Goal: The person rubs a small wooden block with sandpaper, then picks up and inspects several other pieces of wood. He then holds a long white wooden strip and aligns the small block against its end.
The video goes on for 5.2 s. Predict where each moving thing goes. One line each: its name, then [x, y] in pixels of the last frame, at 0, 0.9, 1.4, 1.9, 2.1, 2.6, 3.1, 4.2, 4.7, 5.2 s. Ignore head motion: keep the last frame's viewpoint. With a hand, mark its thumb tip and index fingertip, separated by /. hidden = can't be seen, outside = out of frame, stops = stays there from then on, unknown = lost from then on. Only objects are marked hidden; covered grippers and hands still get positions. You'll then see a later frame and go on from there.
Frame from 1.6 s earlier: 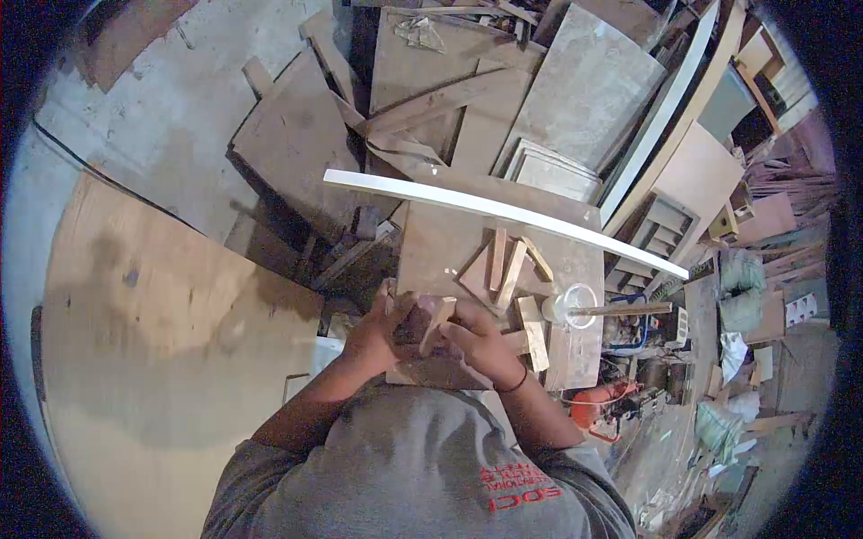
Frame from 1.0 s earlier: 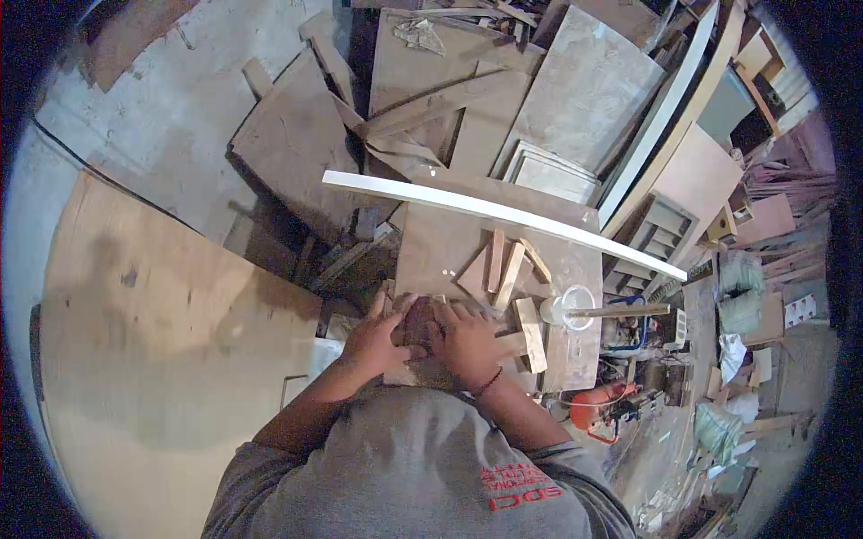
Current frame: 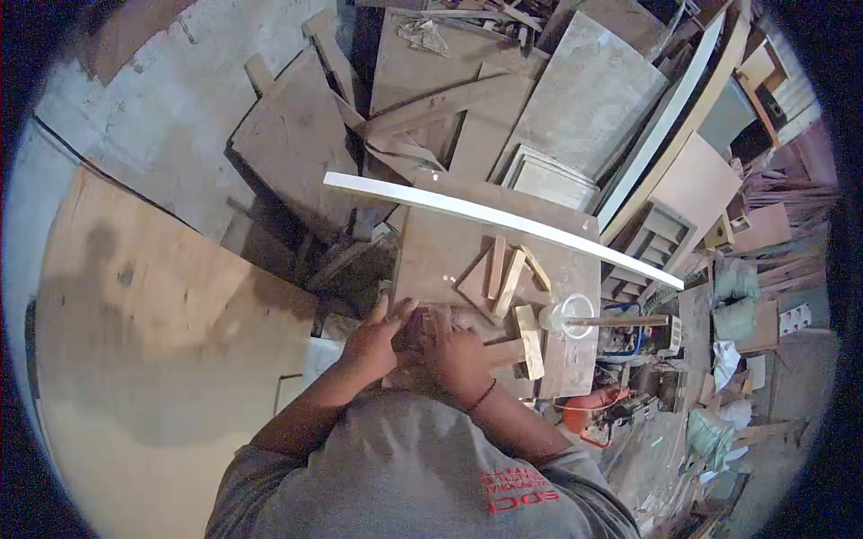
small wooden block: [440, 321] [428, 316] [434, 321] [429, 312] [426, 305] [445, 307] [470, 336] [477, 281] [493, 251] [478, 288]
reddish-brown plywood piece: [495, 267] [495, 267] [495, 267] [495, 267] [495, 267] [495, 267] [495, 267] [495, 267] [500, 252] [501, 299]
short pale wooden strip with white face: [508, 283] [508, 283] [508, 283] [508, 283] [508, 283] [508, 283] [508, 283] [508, 283] [510, 277] [490, 310]
purplish sandpaper block: [414, 330] [406, 331] [412, 331] [410, 330] [411, 330] [421, 330] [438, 324] [483, 352] stops
left hand: [412, 356]/[412, 299] [404, 349]/[410, 299] [408, 353]/[411, 298] [411, 357]/[411, 299] [412, 352]/[413, 297] [416, 356]/[418, 302] [434, 344]/[423, 299] [487, 305]/[481, 272] [515, 299]/[500, 252] [495, 327]/[488, 292]
right hand: [423, 339]/[430, 312] [420, 326]/[429, 309] [424, 338]/[431, 321] [419, 325]/[430, 307] [423, 320]/[434, 301] [447, 308]/[447, 281] [471, 342]/[462, 336] [522, 365]/[523, 358] [525, 373]/[527, 366] [519, 365]/[525, 347]

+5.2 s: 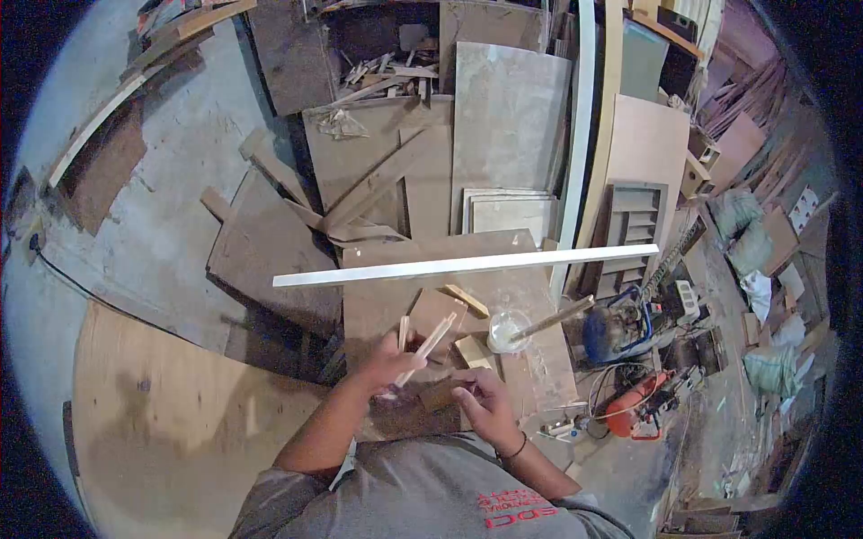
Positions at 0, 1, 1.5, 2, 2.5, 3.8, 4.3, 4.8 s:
small wooden block: [403, 334] [381, 386] [373, 383] [401, 354] hidden hidden [374, 332] [374, 329]
reddish-brown plywood piece: [434, 338] [446, 373] [427, 375] [422, 372] [414, 312] [414, 301] stops
short pale wooden strip with white face: [425, 350] [424, 369] [408, 371] [401, 343] [394, 318] [392, 296] stops
left hand: [425, 364]/[420, 336] [411, 388]/[388, 388] [410, 403]/[375, 389] [404, 370]/[407, 349] [405, 327]/[382, 302] [399, 326]/[405, 294] [383, 311]/[382, 286] [399, 351]/[395, 329]
right hand: [455, 392]/[458, 374] [430, 385]/[428, 370] [416, 405]/[422, 374] [410, 399]/[408, 360] [414, 391]/[419, 345] [469, 382]/[474, 358] [466, 401]/[455, 376] [454, 402]/[455, 372]

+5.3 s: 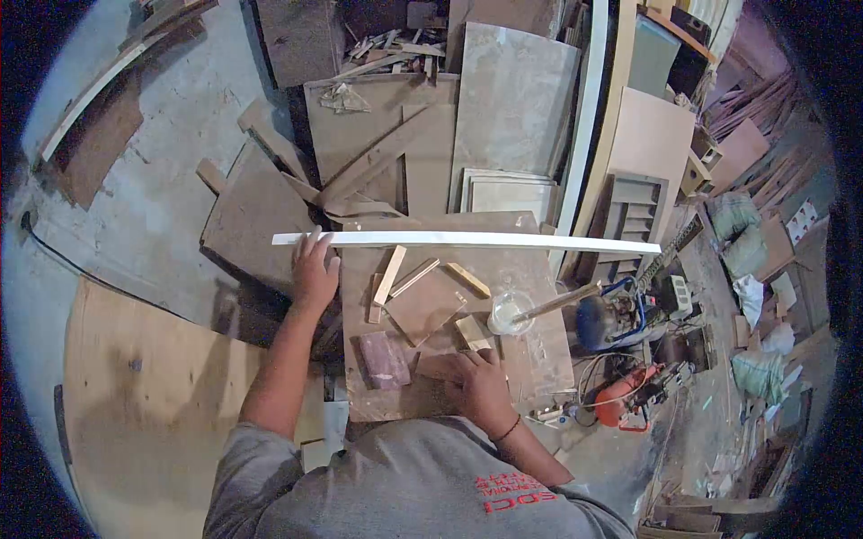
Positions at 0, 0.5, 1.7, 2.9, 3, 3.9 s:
long white wooden strip: [468, 239] [471, 239] [450, 195] [444, 365] [437, 388] [352, 420]
left hand: [336, 261]/[328, 234] [334, 256]/[326, 231] [278, 345]/[260, 342] [311, 358]/[303, 348] [318, 359]/[310, 346] [347, 372]/[346, 358]
right hand: [452, 382]/[453, 359] [450, 389]/[453, 361] [411, 366]/[428, 308] [310, 390]/[308, 377] [308, 396]/[308, 382] [312, 413]/[295, 380]

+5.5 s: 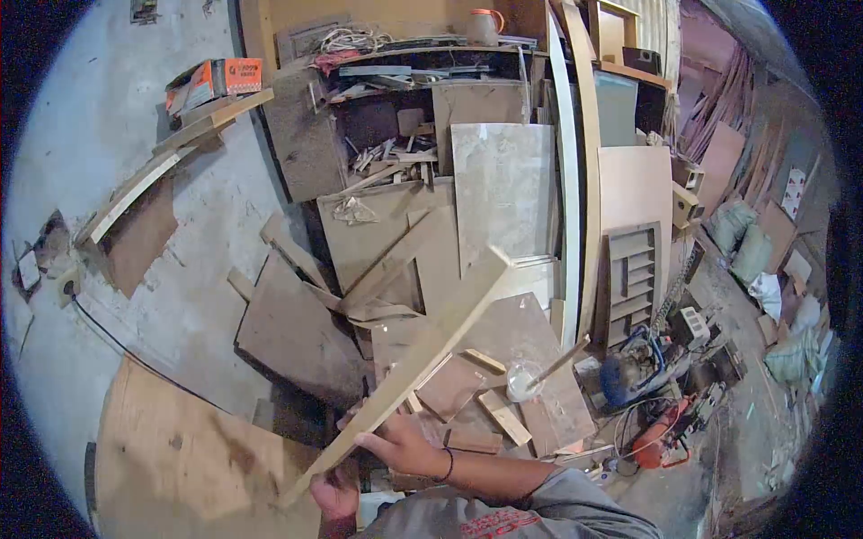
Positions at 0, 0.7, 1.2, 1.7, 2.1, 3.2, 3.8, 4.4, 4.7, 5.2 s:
long white wooden strip: [402, 377] [402, 445] [459, 377] [428, 342] [420, 333] [427, 356] [454, 367] [451, 373] [411, 493] [374, 502]
left hand: [324, 467]/[332, 455] [365, 465]/[350, 447] [369, 457]/[363, 456] [368, 484]/[353, 480] [369, 494]/[362, 492] [368, 496]/[370, 496] [379, 480]/[364, 466] [382, 468]/[372, 456] [384, 469]/[378, 458] [385, 468]/[382, 461]
right hand: [355, 440]/[346, 419] [362, 467]/[353, 453] [358, 452]/[353, 438] [366, 440]/[365, 431] [374, 420]/[380, 400] [381, 417]/[385, 404] [362, 449]/[364, 442] [359, 457]/[354, 450] [357, 474]/[352, 468] [361, 473]/[355, 466]

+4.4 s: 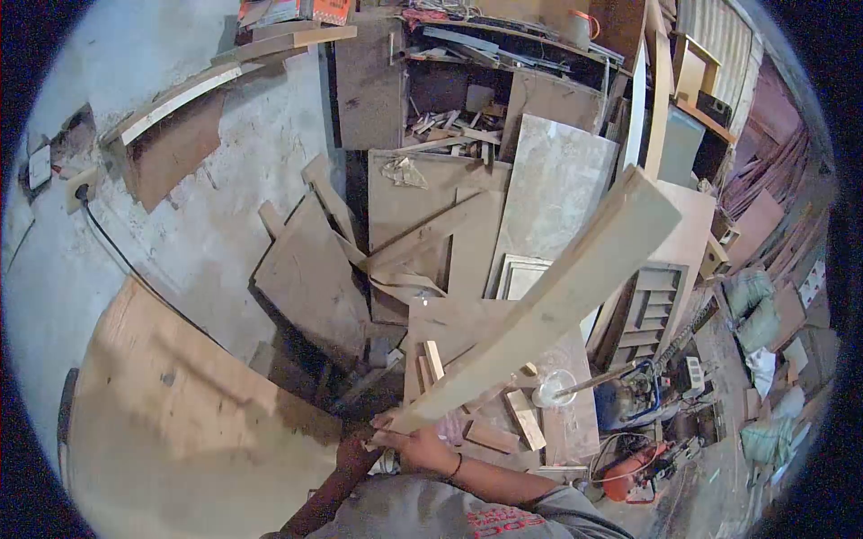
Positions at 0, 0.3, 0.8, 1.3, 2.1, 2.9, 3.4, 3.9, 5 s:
long white wooden strip: [485, 364] [414, 477] [373, 480] [339, 379] [324, 384] [332, 418] [320, 423] [335, 447] [322, 434]
left hand: [386, 444]/[377, 429] [385, 444]/[381, 432] [387, 444]/[385, 436] [389, 437]/[387, 428] [374, 434]/[370, 428] [373, 450]/[372, 440] [359, 443]/[351, 425] [358, 451]/[355, 437] [336, 436]/[331, 427]
right hand: [380, 436]/[375, 427] [372, 453]/[367, 445] [374, 451]/[369, 443] [363, 448]/[366, 425] [329, 442]/[332, 416] [281, 455]/[264, 424] [281, 442]/[273, 424] [328, 461]/[307, 427] [476, 433]/[477, 422]

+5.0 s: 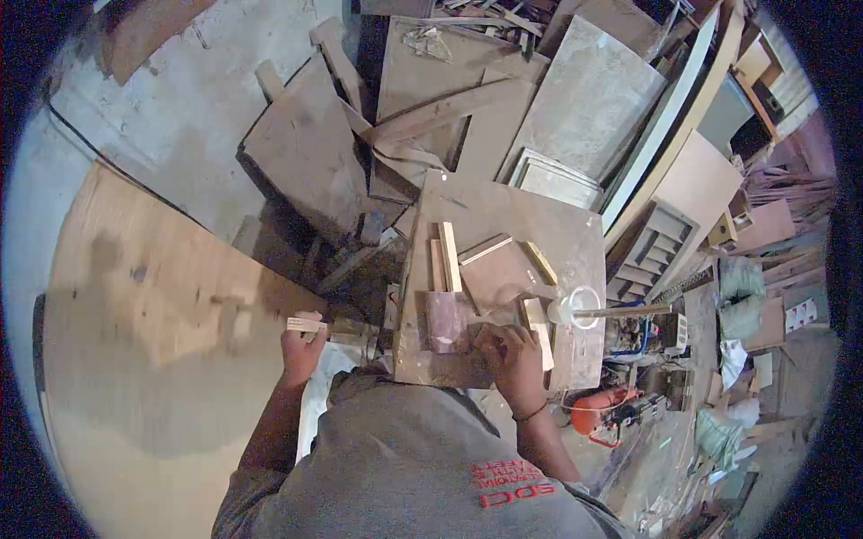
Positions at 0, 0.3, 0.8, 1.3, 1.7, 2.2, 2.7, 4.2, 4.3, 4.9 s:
long white wooden strip: [307, 327] [308, 328] [304, 309] [336, 299] [353, 307] [370, 324] [380, 360] [398, 344] [393, 341] [354, 326]
short pale wooden strip with white face: [450, 256] [450, 253] [462, 239] [376, 291] [377, 277] [402, 287] [415, 323] [422, 319] [418, 315] [383, 285]
left hand: [323, 330]/[318, 319] [327, 331]/[319, 313] [318, 320]/[314, 301] [355, 327]/[341, 291] [377, 330]/[361, 267] [397, 344]/[369, 260] [412, 382]/[412, 340] [428, 360]/[422, 318] [424, 355]/[413, 314] [381, 325]/[367, 261]
right hand: [490, 345]/[492, 332] [456, 288]/[463, 280] [456, 271]/[460, 252] [372, 333]/[372, 292] [385, 336]/[383, 286] [403, 340]/[406, 298] [406, 367]/[409, 331] [415, 352]/[421, 317] [415, 355]/[415, 315] [403, 328]/[345, 318]

